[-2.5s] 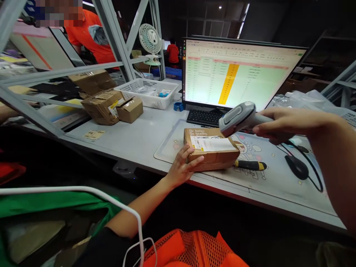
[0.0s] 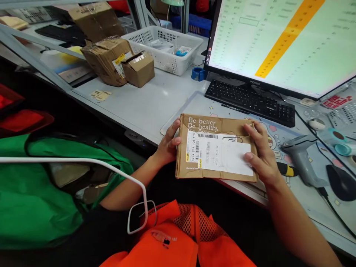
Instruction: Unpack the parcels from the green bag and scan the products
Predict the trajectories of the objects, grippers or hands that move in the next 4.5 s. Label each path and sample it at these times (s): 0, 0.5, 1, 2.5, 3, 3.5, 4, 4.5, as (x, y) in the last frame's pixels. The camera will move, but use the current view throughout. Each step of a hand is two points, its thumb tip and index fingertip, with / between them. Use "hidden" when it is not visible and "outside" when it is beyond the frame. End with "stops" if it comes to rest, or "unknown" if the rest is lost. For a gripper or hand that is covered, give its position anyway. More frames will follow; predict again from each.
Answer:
brown Sbeauty cardboard box: (217, 148) (216, 148) (216, 147) (198, 145) (200, 125) (201, 127) (205, 126) (207, 129)
black and yellow utility knife: (284, 170) (284, 170) (284, 170) (284, 170) (284, 170) (284, 170) (271, 164) (299, 142)
right hand: (244, 154)/(246, 126) (244, 154)/(245, 126) (243, 153)/(244, 127) (270, 132)/(241, 123) (279, 119)/(281, 109) (263, 114)/(267, 107) (257, 164)/(256, 153) (259, 131)/(253, 118)

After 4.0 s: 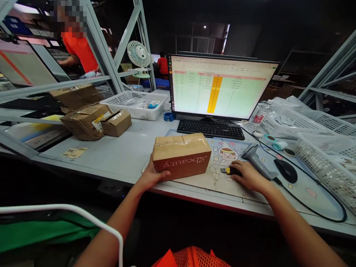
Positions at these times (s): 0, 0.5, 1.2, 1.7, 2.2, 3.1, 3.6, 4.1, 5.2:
brown Sbeauty cardboard box: (181, 156) (183, 159) (184, 158) (187, 158) (184, 155) (182, 147) (192, 157) stops
black and yellow utility knife: (233, 171) (225, 152) (234, 167) (239, 180) (224, 178) (235, 168) (241, 181) (235, 178) (236, 142)
left hand: (171, 171)/(166, 152) (172, 172)/(171, 153) (174, 172)/(171, 153) (173, 169)/(164, 144) (187, 166)/(190, 139) (181, 164)/(160, 132) (174, 166)/(166, 143) (201, 166)/(198, 152) (198, 159)/(199, 155)
right hand: (232, 176)/(228, 167) (217, 150)/(212, 142) (213, 145)/(220, 155) (218, 155)/(225, 164) (215, 161)/(210, 142) (231, 168)/(225, 156) unknown

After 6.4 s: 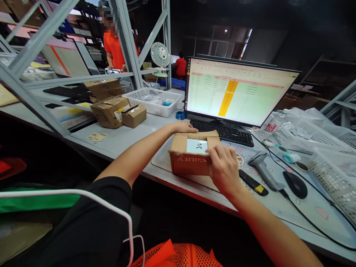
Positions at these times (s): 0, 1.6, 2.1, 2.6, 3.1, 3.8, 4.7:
brown Sbeauty cardboard box: (195, 154) (222, 193) outside hidden hidden hidden hidden
pale blue product box: (197, 147) hidden hidden hidden (193, 147) (201, 143) (197, 133)
left hand: (199, 130)/(192, 133) (202, 188)/(200, 175) unknown
right hand: (211, 155)/(203, 148) (255, 225)/(264, 182) unknown

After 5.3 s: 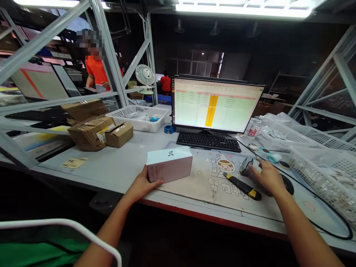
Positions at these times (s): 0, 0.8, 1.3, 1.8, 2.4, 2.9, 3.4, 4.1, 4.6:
gray barcode scanner: (252, 168) (258, 178) stops
pale blue product box: (169, 165) (170, 165) (118, 168) (138, 162) (165, 153) (198, 145) (199, 147) (208, 148) (208, 146)
left hand: (162, 178)/(154, 163) (158, 179)/(156, 166) (96, 179)/(102, 182) unknown
right hand: (249, 164)/(255, 159) (219, 148)/(217, 142) (196, 160)/(191, 153) (197, 161)/(194, 154) (180, 186)/(180, 152) (207, 164)/(206, 146) (210, 163)/(207, 148) (204, 183)/(222, 146) (207, 180)/(219, 146)

